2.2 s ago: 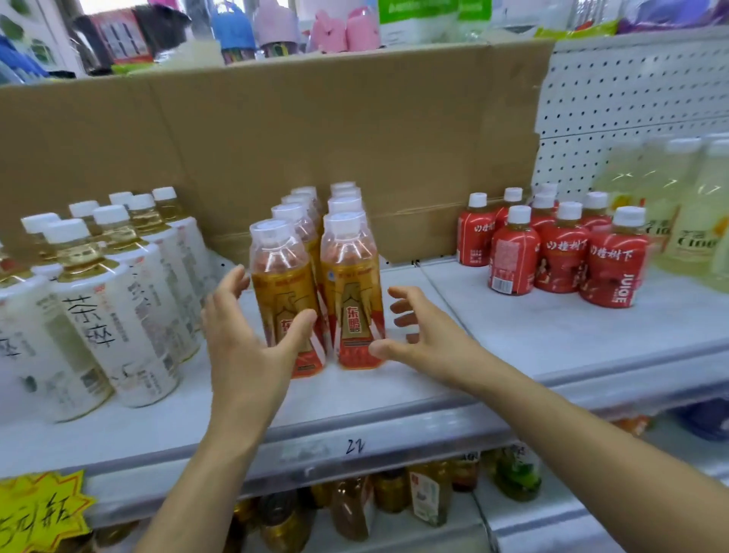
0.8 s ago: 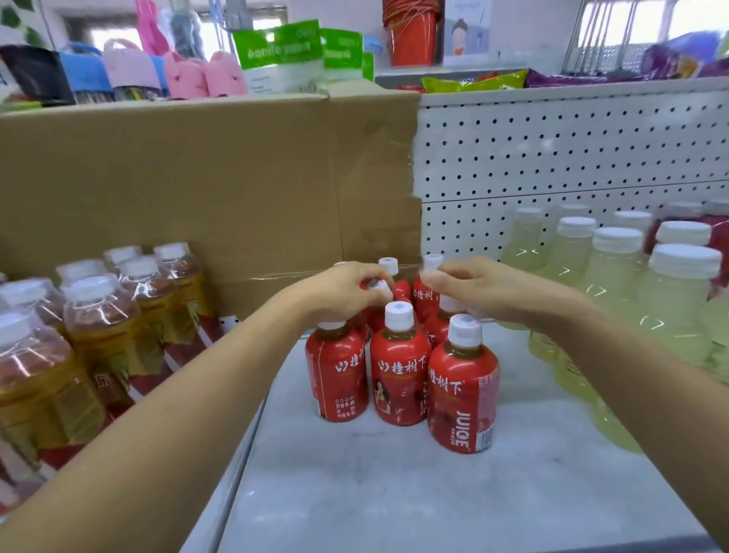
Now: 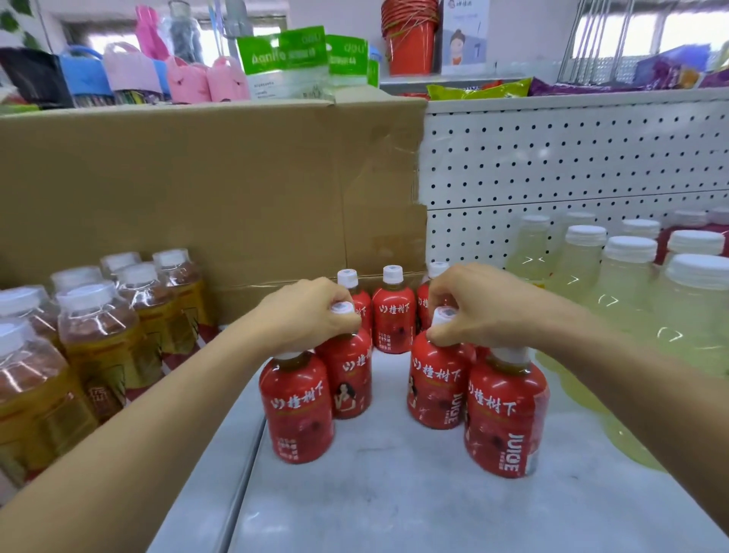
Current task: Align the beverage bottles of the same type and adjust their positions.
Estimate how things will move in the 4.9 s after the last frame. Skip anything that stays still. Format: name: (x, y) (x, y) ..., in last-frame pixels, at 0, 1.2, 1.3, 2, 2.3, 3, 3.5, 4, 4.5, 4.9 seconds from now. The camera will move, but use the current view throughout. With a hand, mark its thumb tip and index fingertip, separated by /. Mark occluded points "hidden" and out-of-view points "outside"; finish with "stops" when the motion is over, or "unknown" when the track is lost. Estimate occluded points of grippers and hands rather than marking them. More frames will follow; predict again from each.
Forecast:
small red juice bottle: (296, 405) (296, 405) (296, 405) (255, 421) (329, 434) (331, 429) (358, 401) stops
small red juice bottle: (440, 376) (407, 344) (406, 344) (405, 308) stops
small red juice bottle: (505, 415) (505, 415) (505, 415) (521, 416) (453, 409) (428, 389) (417, 376) stops
small red juice bottle: (346, 365) (349, 345) (349, 345) (354, 324) stops
small red juice bottle: (478, 339) (478, 339) (478, 339) (478, 339) (478, 339) (478, 339) (478, 339) (506, 363) (461, 434) (384, 438)
left hand: (354, 320)/(345, 328) (356, 302)/(359, 293) (357, 304)/(359, 291) (279, 351)/(273, 334) (343, 382)/(356, 349) (361, 398)/(325, 334) (367, 418)/(337, 351) (386, 382)/(332, 303) (462, 463)/(415, 377) (438, 463)/(377, 375)
right hand: (433, 333)/(452, 322) (397, 308)/(391, 301) (394, 307)/(390, 300) (480, 363)/(507, 354) (432, 370)/(439, 349) (408, 438)/(425, 350) (399, 425)/(423, 359) (497, 321)/(499, 308) (459, 391)/(436, 357) (458, 269)/(461, 271)

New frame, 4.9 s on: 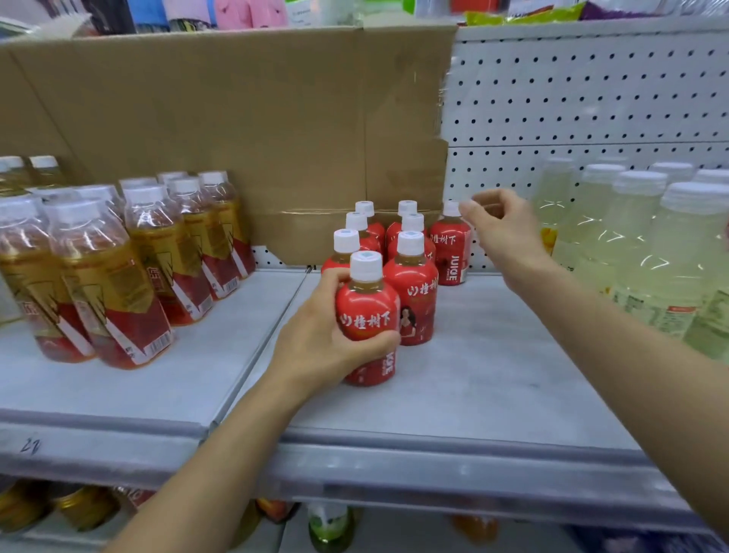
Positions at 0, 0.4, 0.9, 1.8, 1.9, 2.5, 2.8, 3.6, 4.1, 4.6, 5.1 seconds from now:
small red juice bottle: (342, 258) (342, 258) (342, 258) (352, 287) (351, 288) (349, 257) stops
small red juice bottle: (367, 325) (350, 320) (312, 325) (313, 324) (314, 324) (347, 325) (348, 322) (427, 326) stops
small red juice bottle: (450, 246) (449, 246) (484, 313) (459, 341) (459, 341) (432, 335) (416, 330) (423, 333) stops
pale yellow C100 bottle: (670, 274) (670, 274) (670, 274) (670, 274) (670, 274) (670, 274) (670, 274) (674, 296) (560, 309) (541, 315) (541, 315)
pale yellow C100 bottle: (723, 310) (723, 310) (723, 310) (723, 310) (723, 310) (723, 310) (723, 310) outside outside outside outside
pale yellow C100 bottle: (615, 234) (615, 234) (615, 234) (615, 234) (615, 234) (615, 234) (615, 234) (615, 234) (615, 234) (624, 268) (529, 237)
pale yellow C100 bottle: hidden hidden hidden hidden hidden (726, 198) (726, 198) (726, 198) (726, 198) (692, 265) outside
left hand: (405, 341)/(368, 275) (388, 331)/(345, 271) (353, 346)/(322, 283) (343, 337)/(311, 289) (344, 340)/(311, 290) (379, 371)/(336, 302) (376, 368)/(336, 298) outside/(657, 208) (648, 281)/(602, 225) (698, 213)/(662, 192) (561, 217)/(568, 207)
right hand: (461, 197)/(466, 202) (427, 243)/(458, 224) (463, 319)/(481, 265) (341, 256)/(332, 237) (342, 252)/(336, 218) (401, 369)/(438, 306) (389, 364)/(420, 299) outside outside (702, 205)/(669, 178) outside

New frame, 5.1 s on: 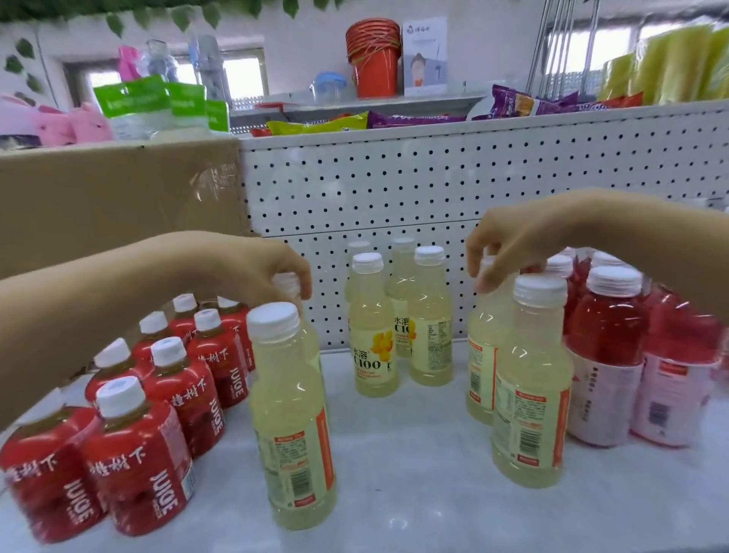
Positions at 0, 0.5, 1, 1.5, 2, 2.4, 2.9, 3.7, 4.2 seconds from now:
pale yellow C100 bottle: (292, 422) (292, 422) (292, 422) (292, 422) (292, 422) (292, 422) (292, 422) (331, 401) (361, 405)
pale yellow C100 bottle: (532, 384) (532, 384) (532, 384) (532, 384) (532, 384) (532, 384) (532, 384) (507, 388) (484, 400)
pale yellow C100 bottle: (298, 331) (295, 322) (295, 322) (295, 322) (338, 352) (362, 350) (365, 344) (362, 286) (362, 286)
pale yellow C100 bottle: (490, 348) (492, 343) (492, 343) (492, 343) (451, 349) (435, 351) (427, 340) (444, 286) (444, 286)
pale yellow C100 bottle: (371, 327) (373, 327) (365, 312) (375, 310) stops
pale yellow C100 bottle: (431, 318) (429, 318) (407, 307) (410, 316) stops
left hand: (300, 316)/(309, 305) (381, 281)/(379, 257) (369, 272)/(376, 248) (348, 277)/(342, 274) (353, 296)/(349, 285) (384, 288)/(377, 276) (396, 297)/(385, 255) (397, 471)/(330, 396) (414, 520)/(363, 395)
right hand: (474, 291)/(473, 279) (404, 264)/(435, 254) (401, 264)/(391, 253) (454, 276)/(461, 273) (429, 291)/(435, 283) (397, 283)/(430, 280) (392, 281)/(406, 255) (464, 440)/(506, 356) (451, 502)/(469, 402)

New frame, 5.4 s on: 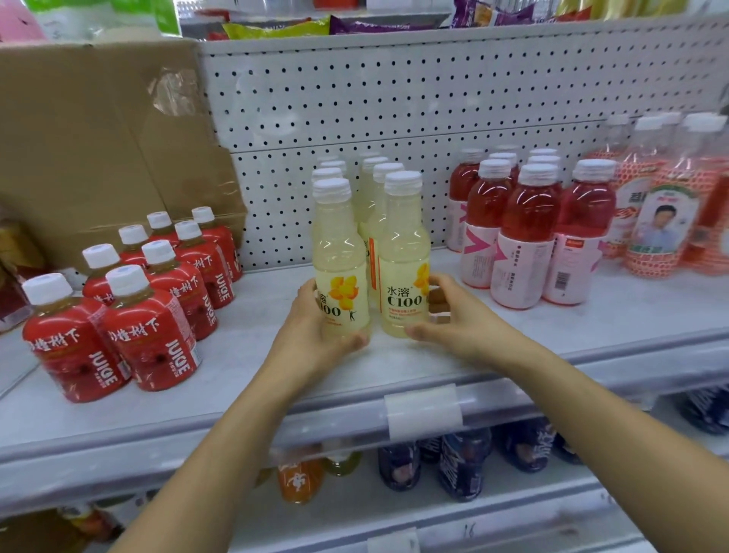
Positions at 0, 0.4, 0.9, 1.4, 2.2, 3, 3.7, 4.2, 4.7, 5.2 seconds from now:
pale yellow C100 bottle: (339, 265) (379, 273) stops
pale yellow C100 bottle: (403, 258) (428, 257) stops
pink vitamin water bottle: (526, 237) (526, 237) (527, 246) (521, 268) (465, 285) stops
pink vitamin water bottle: (581, 234) (581, 234) (593, 235) (676, 231) (651, 236) stops
pink vitamin water bottle: (485, 225) (485, 225) (485, 225) (485, 225) (459, 244) (449, 243) (474, 236) (510, 222) (531, 214) (719, 174)
pink vitamin water bottle: hidden (575, 186) (575, 186) (575, 186) (597, 224) (589, 228) (599, 223) (573, 216) (582, 208) (673, 189)
pink vitamin water bottle: hidden hidden hidden (598, 144) (598, 144) (501, 203) (497, 161) stops
pink vitamin water bottle: hidden hidden hidden (548, 201) (548, 201) (525, 210) (551, 157) stops
left hand: (371, 334)/(337, 279) (491, 317)/(461, 258) (566, 180)/(544, 173) (589, 180)/(539, 194) (491, 197)/(478, 187) (499, 169)/(480, 171) (514, 190)/(492, 187) (525, 178)/(499, 176) (530, 177)/(502, 175) (612, 97)/(564, 113)
right hand: (403, 331)/(413, 279) (568, 228)/(569, 200) (590, 176)/(580, 172) (622, 169)/(608, 159) (587, 177)/(592, 172) (522, 169)/(524, 163) (609, 185)/(599, 177) (560, 183)/(546, 172) (560, 183)/(536, 175) (618, 135)/(590, 123)

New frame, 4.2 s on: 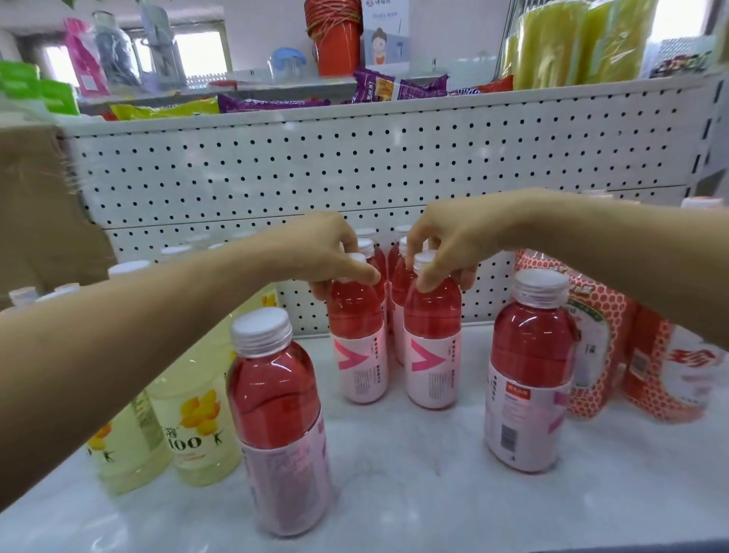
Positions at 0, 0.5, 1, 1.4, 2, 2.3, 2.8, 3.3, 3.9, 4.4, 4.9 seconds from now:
pink vitamin water bottle: (279, 425) (279, 425) (279, 425) (282, 409) (341, 377) (357, 367) (361, 362) (379, 381) stops
pink vitamin water bottle: (530, 373) (530, 373) (530, 373) (531, 372) (468, 370) (449, 367) (443, 365) (471, 359) stops
pink vitamin water bottle: (358, 333) (362, 331) (368, 282) stops
pink vitamin water bottle: (432, 334) (423, 330) (434, 293) stops
lychee soda bottle: (592, 336) (592, 336) (592, 336) (592, 336) (592, 336) (592, 336) (592, 336) (592, 336) (581, 331) (555, 359) (555, 359)
lychee soda bottle: (674, 348) (674, 348) (674, 348) (674, 348) (674, 348) (674, 348) (674, 348) (674, 348) outside outside outside
lychee soda bottle: (544, 278) (544, 278) (544, 278) (544, 278) (544, 278) (544, 278) (544, 278) (544, 278) (544, 278) (544, 278) (548, 294)
left hand: (380, 278)/(352, 274) (387, 277)/(363, 271) (372, 211)/(370, 215) (344, 473)/(294, 379) (413, 498)/(342, 379) (409, 454)/(350, 381) (402, 446)/(354, 378) (615, 456)/(554, 362) (624, 331)/(562, 263) (644, 331)/(558, 223) (558, 234)/(553, 230)
right hand: (418, 289)/(412, 271) (420, 287)/(395, 275) (436, 248)/(428, 223) (509, 434)/(505, 342) (445, 456)/(468, 376) (430, 454)/(453, 381) (420, 457)/(445, 376) (694, 359)/outside (718, 322)/outside outside (690, 228)/(688, 223)

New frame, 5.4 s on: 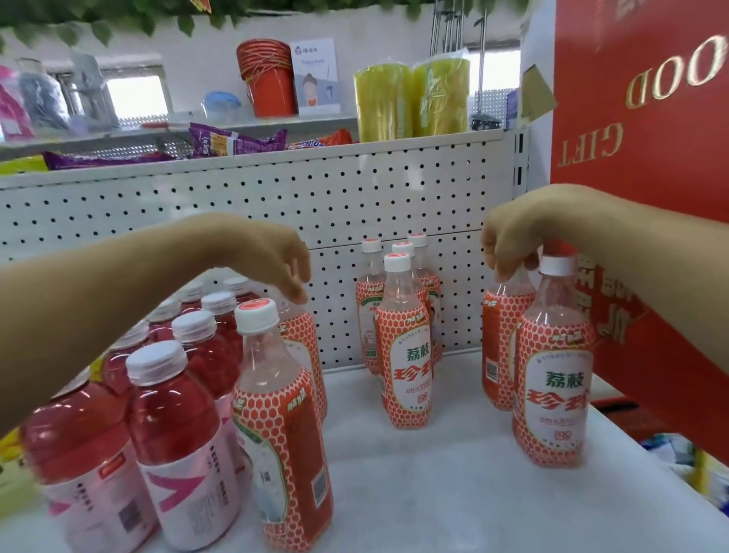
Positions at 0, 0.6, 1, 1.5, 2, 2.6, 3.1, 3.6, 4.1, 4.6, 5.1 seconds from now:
lychee soda bottle: (280, 436) (280, 436) (280, 436) (280, 436) (280, 436) (280, 436) (334, 413) (380, 376) (380, 373) (390, 353) (390, 355)
lychee soda bottle: (554, 367) (554, 367) (554, 367) (554, 367) (554, 367) (554, 367) (525, 371) (472, 366) (467, 368) (457, 350) (454, 348)
lychee soda bottle: (404, 347) (367, 352) (374, 338) (361, 342) (375, 331) (379, 340) stops
lychee soda bottle: (408, 257) (411, 326) (433, 329) (432, 328) (428, 327) (432, 332) stops
left hand: (306, 298)/(309, 283) (355, 284)/(362, 279) (372, 271)/(379, 266) (374, 275)/(360, 269) (383, 276)/(371, 268) (356, 275)/(351, 245) (361, 278)/(344, 290) (423, 432)/(382, 365) (425, 461)/(392, 397) (438, 421)/(384, 376) (334, 362)/(267, 343)
right hand: (500, 277)/(502, 267) (396, 268)/(400, 262) (419, 267)/(415, 264) (416, 268)/(414, 262) (412, 268)/(408, 263) (467, 270)/(471, 242) (484, 275)/(487, 261) (480, 433)/(464, 358) (439, 454)/(460, 373) (432, 398)/(465, 362) (477, 351)/(521, 318)

